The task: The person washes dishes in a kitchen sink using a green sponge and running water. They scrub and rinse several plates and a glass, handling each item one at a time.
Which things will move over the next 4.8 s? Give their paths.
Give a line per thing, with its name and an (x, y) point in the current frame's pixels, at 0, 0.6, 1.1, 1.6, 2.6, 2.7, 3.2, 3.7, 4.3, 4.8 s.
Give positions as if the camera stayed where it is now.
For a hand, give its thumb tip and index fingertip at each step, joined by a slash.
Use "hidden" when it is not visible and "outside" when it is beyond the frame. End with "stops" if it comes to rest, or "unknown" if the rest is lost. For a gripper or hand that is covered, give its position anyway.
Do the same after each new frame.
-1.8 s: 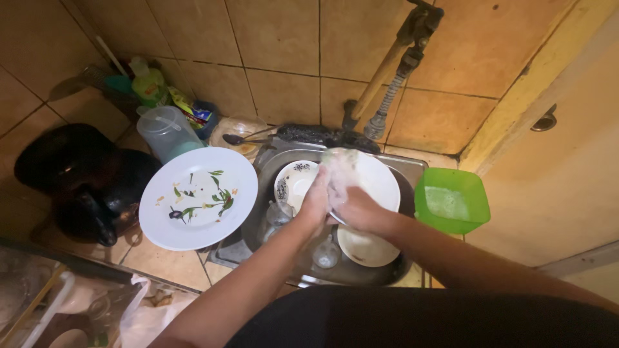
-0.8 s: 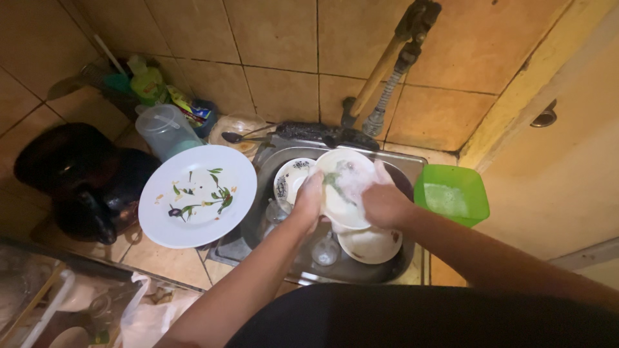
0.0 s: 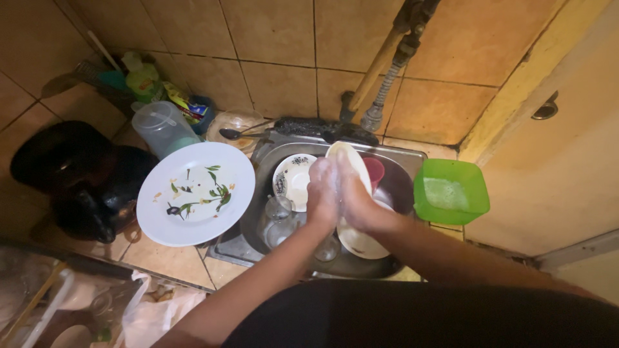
plain white bowl: (349, 176) (345, 171) (344, 182) (346, 179) (351, 175) (350, 175) (348, 193) (358, 215) (359, 207) (359, 229)
green soapy sponge: (339, 172) (330, 174) (348, 179) (341, 180) (337, 172) (332, 176) (352, 190) (347, 183) (345, 173) (349, 194)
left hand: (328, 163)/(325, 157) (317, 159)/(317, 154) (318, 168)/(312, 163) (315, 161)/(315, 162) (328, 170)/(323, 153) (322, 164)/(323, 152) (321, 168)/(325, 167) (335, 168)/(344, 182) (338, 171)/(343, 169) (348, 207)/(343, 186)
right hand: (345, 151)/(325, 164) (333, 187)/(321, 186) (383, 206)/(383, 202) (336, 196)/(334, 200) (344, 162)/(327, 165) (335, 179)/(323, 176) (371, 216)/(384, 224) (361, 206)/(351, 196) (355, 205)/(344, 192) (348, 203)/(336, 174)

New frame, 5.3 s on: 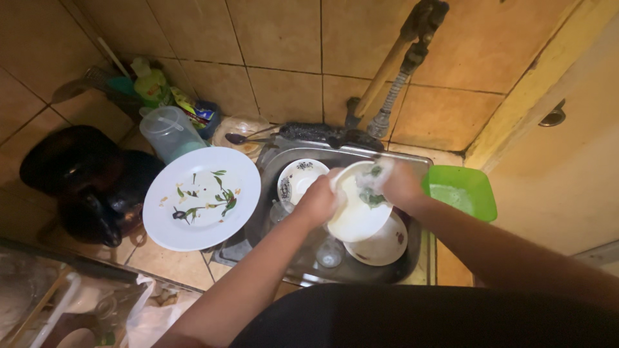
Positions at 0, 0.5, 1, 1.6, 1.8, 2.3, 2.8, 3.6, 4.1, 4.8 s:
plain white bowl: (359, 202) (356, 175) (356, 203) (349, 211) (353, 204) (356, 170) (344, 182) (353, 213) (363, 194) (353, 168)
green soapy sponge: (371, 188) (366, 195) (373, 192) (350, 191) (366, 185) (369, 187) (370, 179) (347, 191) (374, 179) (366, 187)
left hand: (339, 192)/(345, 173) (332, 179)/(333, 157) (334, 197)/(335, 182) (328, 196)/(334, 187) (324, 191)/(342, 174) (335, 185)/(326, 164) (327, 195)/(326, 197) (335, 202)/(336, 199) (333, 184)/(346, 168) (327, 179)/(327, 166)
right hand: (362, 182)/(374, 178) (366, 185)/(363, 183) (374, 185)/(375, 179) (362, 191)/(359, 189) (355, 180)/(361, 179) (368, 181)/(366, 180) (372, 175)/(371, 169) (361, 192)/(354, 191) (383, 170)/(377, 157) (372, 184)/(374, 183)

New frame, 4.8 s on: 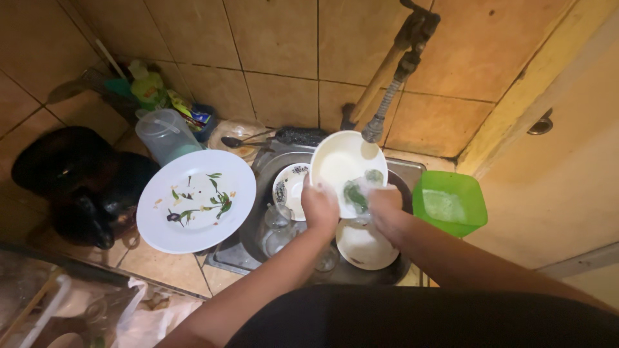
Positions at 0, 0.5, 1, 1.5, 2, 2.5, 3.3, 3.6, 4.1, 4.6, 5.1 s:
plain white bowl: (348, 173) (346, 189) (351, 204) (354, 211) (352, 164) (342, 165) (357, 208) (353, 219) (355, 179) (344, 162) (353, 203)
green soapy sponge: (361, 191) (364, 200) (366, 194) (359, 196) (359, 180) (347, 188) (367, 198) (359, 210) (367, 182) (349, 190) (366, 191)
left hand: (323, 183)/(323, 170) (318, 187)/(318, 183) (320, 196)/(324, 188) (326, 202)/(328, 196) (330, 181)/(326, 164) (321, 188)/(312, 169) (332, 199)/(336, 192) (334, 205)/(339, 198) (330, 186)/(331, 167) (324, 179)/(312, 164) (336, 186)/(337, 178)
right hand: (367, 189)/(369, 188) (375, 198)/(374, 194) (351, 187)/(360, 168) (347, 190)/(354, 171) (361, 182)/(366, 181) (351, 187)/(367, 183) (354, 186)/(360, 167) (343, 196)/(338, 180) (368, 173)/(380, 165) (347, 185)/(342, 185) (364, 189)/(368, 174)

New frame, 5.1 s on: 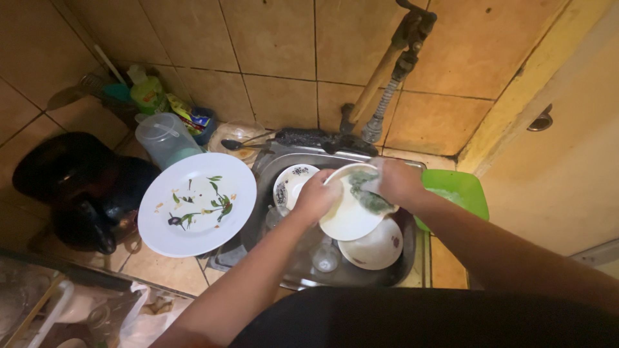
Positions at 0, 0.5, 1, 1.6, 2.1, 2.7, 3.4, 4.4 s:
plain white bowl: (355, 202) (361, 181) (360, 173) (363, 172) (350, 185) (351, 187) (352, 189) (355, 195)
green soapy sponge: (368, 190) (372, 178) (364, 187) (361, 199) (342, 195) (337, 201) (393, 187) (374, 171)
left hand: (338, 185)/(338, 177) (335, 169)/(339, 154) (332, 171)/(332, 156) (345, 172)/(332, 159) (319, 177)/(333, 178) (324, 164)/(348, 187) (312, 161)/(327, 167) (343, 163)/(345, 167)
right hand: (366, 188)/(369, 173) (371, 172)/(382, 164) (364, 187)/(368, 193) (346, 164)/(376, 151) (343, 182)/(353, 160) (323, 213)/(326, 195) (388, 172)/(386, 175) (367, 157)/(362, 155)

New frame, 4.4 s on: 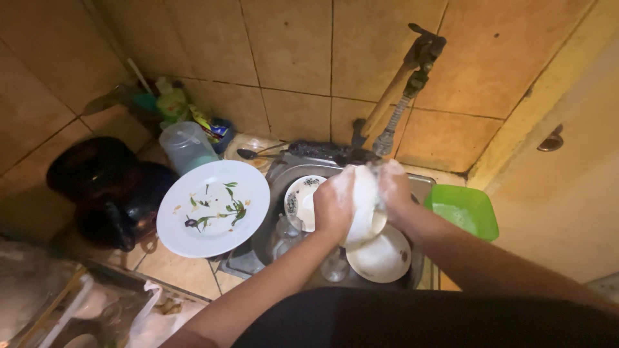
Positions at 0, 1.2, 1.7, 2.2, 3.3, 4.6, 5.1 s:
plain white bowl: (362, 205) (355, 203) (349, 203) (358, 208) (344, 188) (359, 214) (358, 215)
green soapy sponge: (381, 184) (340, 201) (362, 174) (385, 185) (359, 170) (341, 209) (355, 200)
left hand: (352, 174)/(353, 179) (321, 182)/(331, 188) (320, 169)/(328, 181) (331, 173)/(337, 188) (318, 171)/(348, 160) (325, 190)/(351, 203) (326, 199)/(342, 207)
right hand: (375, 170)/(370, 168) (332, 216)/(326, 198) (368, 174)/(365, 162) (367, 182)/(360, 180) (361, 187)/(365, 163) (336, 224)/(336, 215) (376, 229)/(368, 211)

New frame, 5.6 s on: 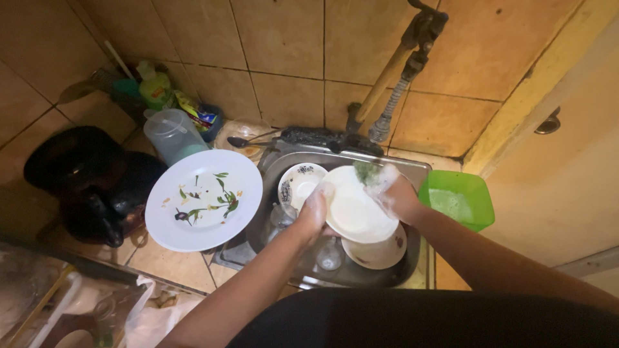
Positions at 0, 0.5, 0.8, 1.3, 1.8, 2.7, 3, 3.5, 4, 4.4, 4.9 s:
plain white bowl: (358, 204) (341, 186) (354, 187) (366, 221) (370, 233) (365, 233) stops
green soapy sponge: (370, 175) (374, 188) (389, 187) (399, 209) (398, 223) (365, 220) (346, 195) (320, 186) (315, 187) (318, 182) (313, 179)
left hand: (321, 189)/(338, 192) (310, 180)/(321, 178) (329, 190)/(335, 186) (340, 218)/(344, 219) (347, 232)/(350, 234) (345, 224)/(341, 227) (322, 197)/(317, 193) (321, 207)/(324, 210) (325, 232)/(323, 225) (328, 216)/(327, 217) (318, 198)/(325, 198)
right hand: (367, 190)/(374, 182) (367, 200)/(361, 198) (382, 204)/(381, 205) (402, 239)/(406, 244) (400, 237)/(404, 234) (362, 230)/(361, 221) (345, 198)/(345, 198) (323, 187)/(322, 193) (315, 192)/(320, 188) (319, 182)/(325, 180) (325, 183)/(326, 178)

